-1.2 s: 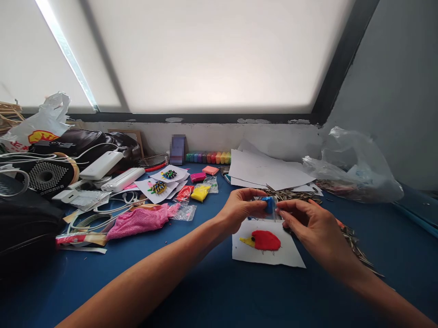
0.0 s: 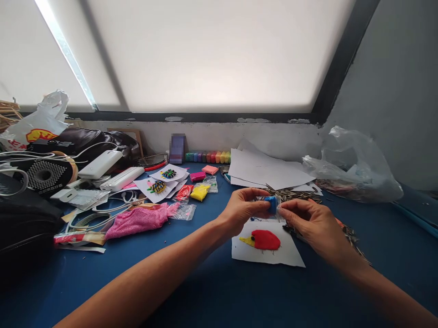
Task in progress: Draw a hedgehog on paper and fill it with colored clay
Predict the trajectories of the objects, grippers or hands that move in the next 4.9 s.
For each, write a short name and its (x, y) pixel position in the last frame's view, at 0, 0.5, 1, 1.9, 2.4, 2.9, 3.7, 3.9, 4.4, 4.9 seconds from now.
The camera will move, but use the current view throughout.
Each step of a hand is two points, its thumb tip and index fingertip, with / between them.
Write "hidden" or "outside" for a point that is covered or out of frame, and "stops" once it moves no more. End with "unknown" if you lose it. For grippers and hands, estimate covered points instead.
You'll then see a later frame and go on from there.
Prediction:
small clear packet of blue clay: (272, 204) (270, 202) (265, 217) hidden hidden hidden hidden hidden hidden hidden
left hand: (280, 203)/(272, 196) (277, 200)/(269, 193) (277, 209)/(275, 203) (228, 189)/(235, 192) (270, 194)/(268, 198) (287, 201)/(268, 221) (292, 199)/(294, 228) (281, 192)/(289, 221) (232, 203)/(238, 202) (241, 222)/(244, 221)
right hand: (275, 209)/(278, 214) (273, 210)/(275, 212) (266, 218)/(276, 216) (269, 210)/(271, 222) (270, 209)/(272, 222) (269, 211)/(267, 204) (270, 213)/(273, 206) (278, 209)/(283, 210) (268, 223)/(266, 226) (251, 233)/(247, 240)

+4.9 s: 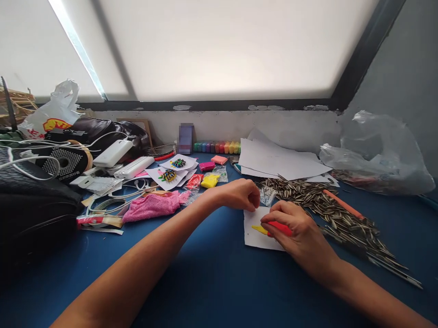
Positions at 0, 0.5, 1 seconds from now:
right hand: (266, 221)/(261, 229) (255, 222)/(251, 226) (258, 225)/(249, 227)

